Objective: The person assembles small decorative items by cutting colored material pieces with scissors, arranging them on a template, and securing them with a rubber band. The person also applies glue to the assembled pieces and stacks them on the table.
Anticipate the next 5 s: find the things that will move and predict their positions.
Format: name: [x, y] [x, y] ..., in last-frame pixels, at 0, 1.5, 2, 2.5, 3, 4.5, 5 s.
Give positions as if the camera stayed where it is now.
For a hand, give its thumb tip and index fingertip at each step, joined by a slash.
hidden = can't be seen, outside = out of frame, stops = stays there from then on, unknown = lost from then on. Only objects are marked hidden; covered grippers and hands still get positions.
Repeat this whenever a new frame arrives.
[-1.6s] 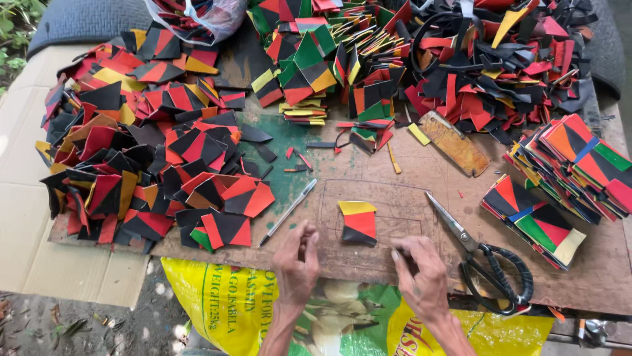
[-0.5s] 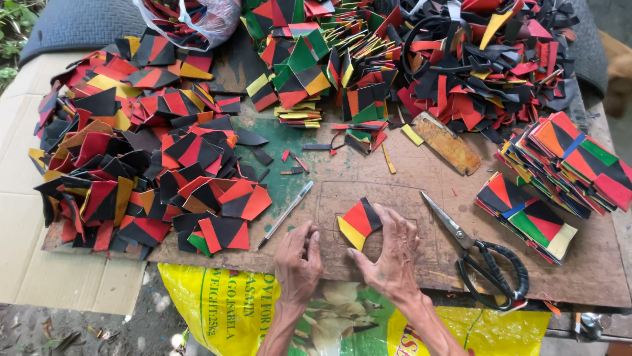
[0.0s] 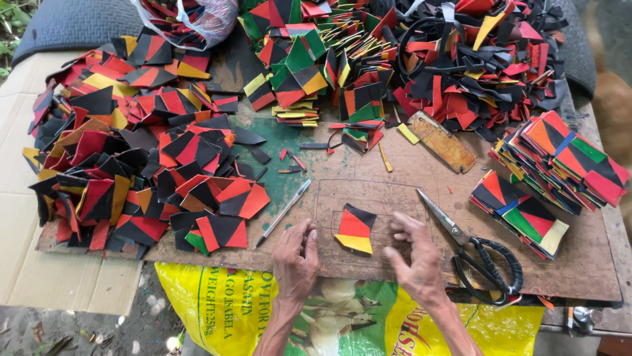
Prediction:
yellow, red and black patchwork piece: [355, 228] [410, 234] [408, 232] [407, 231] [407, 230] [350, 237] [341, 228]
left hand: [313, 231]/[310, 219] [395, 252]/[392, 226] [367, 234]/[366, 219] [370, 236]/[369, 221] [369, 234]/[367, 221] [313, 231]/[309, 205] [312, 239]/[304, 209]
right hand: [386, 251]/[397, 214] [427, 260]/[435, 240] [424, 260]/[432, 243] [420, 256]/[428, 242] [414, 236]/[429, 203] [370, 267]/[371, 249] [351, 253]/[357, 237]

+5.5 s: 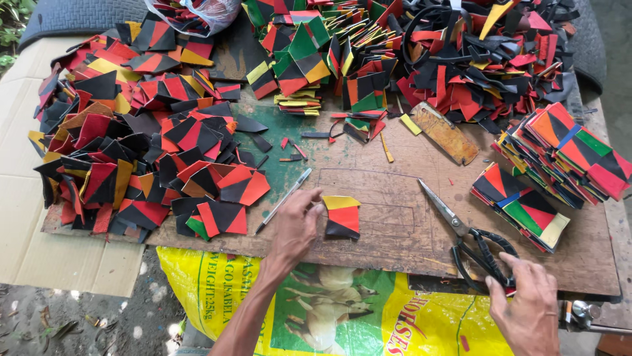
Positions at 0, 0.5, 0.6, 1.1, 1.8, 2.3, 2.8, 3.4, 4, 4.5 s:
yellow, red and black patchwork piece: [342, 217] [344, 214] [341, 211] [333, 201] [377, 217] [385, 215] [382, 213] [350, 198] [338, 199] [345, 202]
large black-handled scissors: [462, 231] [464, 240] [465, 249] [391, 285] [414, 288] [429, 291] [435, 292] [404, 287] [387, 282] [380, 274]
left hand: [320, 208]/[319, 189] [341, 211]/[332, 186] [336, 208]/[326, 185] [339, 211]/[331, 184] [371, 222]/[374, 178] [368, 236]/[368, 185] [351, 200]/[354, 172] [351, 207]/[329, 161] [347, 210]/[342, 188] [357, 218]/[349, 190]
right hand: [491, 281]/[503, 254] [489, 286]/[494, 257] [478, 308]/[471, 273] [368, 324]/[386, 326] [394, 316]/[404, 326] [407, 318]/[415, 327] [412, 317]/[420, 326] [380, 323]/[391, 320] [372, 318]/[374, 306] [365, 307]/[368, 293]

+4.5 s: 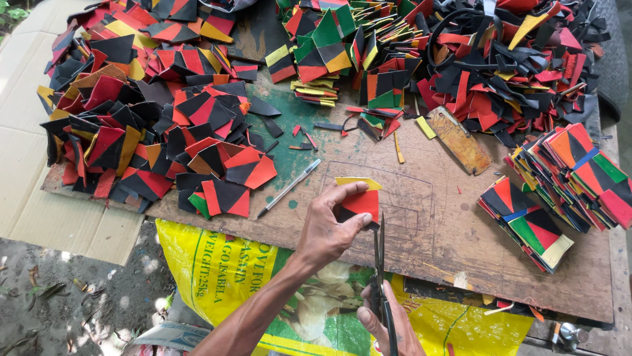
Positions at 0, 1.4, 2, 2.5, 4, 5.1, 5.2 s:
yellow, red and black patchwork piece: [359, 202] [370, 207] [369, 207] [372, 208] [393, 195] [355, 208] [354, 209]
large black-handled scissors: [380, 277] [388, 270] [388, 270] [390, 273] [404, 242] [442, 215] [442, 215]
left hand: [369, 220]/[364, 189] [378, 222]/[374, 193] [378, 222]/[374, 192] [381, 221]/[377, 195] [401, 211]/[400, 183] [341, 233]/[347, 185] [339, 232]/[346, 184]
right hand: [364, 309]/[366, 295] [378, 306]/[379, 311] [380, 305]/[379, 312] [378, 306]/[380, 318] [388, 261]/[391, 277] [377, 234]/[376, 222] [377, 232]/[375, 218]

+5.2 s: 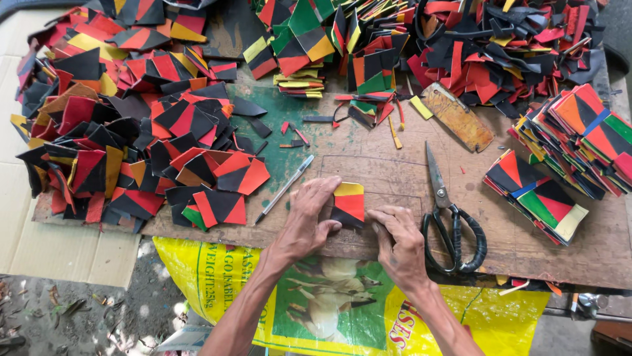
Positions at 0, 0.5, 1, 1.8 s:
left hand: [336, 228]/[337, 179] [312, 204]/[315, 168] [321, 198]/[329, 177] [332, 216]/[336, 195]
right hand: [375, 226]/[371, 212] [373, 223]/[362, 210] [362, 222]/[362, 211] [370, 221]/[364, 210]

